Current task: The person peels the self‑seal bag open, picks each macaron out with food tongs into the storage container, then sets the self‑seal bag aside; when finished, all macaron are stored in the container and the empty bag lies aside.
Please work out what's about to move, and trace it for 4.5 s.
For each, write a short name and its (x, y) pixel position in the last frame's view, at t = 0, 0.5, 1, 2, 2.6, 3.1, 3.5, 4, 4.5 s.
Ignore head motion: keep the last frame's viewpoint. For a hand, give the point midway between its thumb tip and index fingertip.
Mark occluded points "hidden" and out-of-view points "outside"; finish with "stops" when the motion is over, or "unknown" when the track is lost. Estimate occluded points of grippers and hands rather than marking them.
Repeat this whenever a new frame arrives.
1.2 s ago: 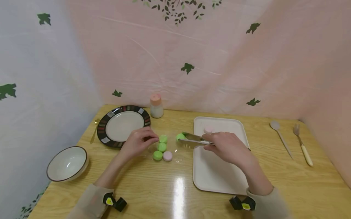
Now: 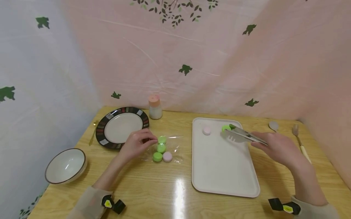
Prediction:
metal food tongs: (248, 136) (244, 137) (243, 137) (242, 138) (242, 138) (243, 138) (235, 135) (200, 147) (195, 150)
right hand: (251, 140) (248, 141) (247, 142) (246, 142) (246, 142) (245, 141) (236, 139) (204, 150) (196, 153)

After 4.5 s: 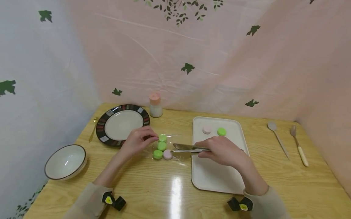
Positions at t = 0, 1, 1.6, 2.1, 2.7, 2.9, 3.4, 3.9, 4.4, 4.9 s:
metal food tongs: (196, 149) (197, 147) (195, 151) (197, 149) (203, 143) (201, 145) (194, 151) (191, 154) (193, 153) (194, 153)
right hand: (198, 152) (199, 152) (197, 154) (200, 154) (206, 147) (203, 150) (197, 154) (194, 157) (196, 156) (199, 158)

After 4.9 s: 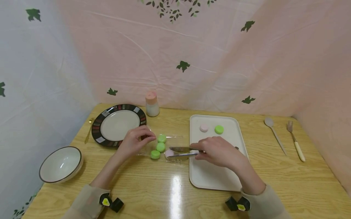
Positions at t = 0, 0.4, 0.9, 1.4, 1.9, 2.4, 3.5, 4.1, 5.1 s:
metal food tongs: (191, 151) (191, 151) (192, 151) (228, 140) (227, 145) (227, 145) (227, 145) (228, 145) (200, 145)
pink macaron: (169, 154) (169, 154) (170, 153) (205, 136) (204, 143) (205, 142) (205, 142) (205, 142) hidden
right hand: (195, 156) (195, 157) (197, 156) (231, 144) (230, 148) (230, 147) (231, 148) (230, 147) (202, 148)

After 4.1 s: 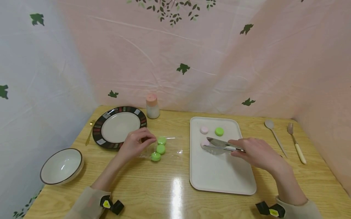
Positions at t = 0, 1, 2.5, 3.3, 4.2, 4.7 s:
metal food tongs: (228, 147) (200, 147) (184, 148) (183, 148) (188, 148) (188, 148)
right hand: (230, 149) (202, 150) (188, 152) (187, 152) (192, 154) (191, 154)

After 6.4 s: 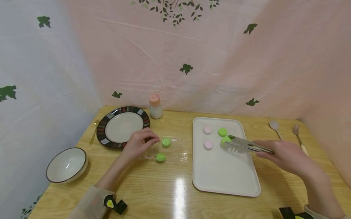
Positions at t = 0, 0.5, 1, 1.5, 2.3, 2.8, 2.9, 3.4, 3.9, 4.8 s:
metal food tongs: (251, 145) (248, 147) (248, 148) (248, 149) (248, 149) (248, 143) (241, 143) (204, 146) (194, 144) (185, 143)
right hand: (254, 149) (252, 151) (252, 152) (251, 152) (251, 152) (251, 147) (244, 147) (207, 149) (196, 149) (189, 146)

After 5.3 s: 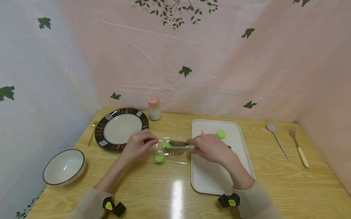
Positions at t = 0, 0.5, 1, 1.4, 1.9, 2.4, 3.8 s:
metal food tongs: (186, 145) (187, 146) (186, 146) (191, 144) (227, 148) (232, 159) (231, 163)
green macaron: (166, 147) (166, 147) (166, 147) (169, 145) (203, 144) (207, 156) (207, 162)
right hand: (191, 151) (190, 152) (189, 151) (194, 150) (230, 153) (235, 163) (235, 167)

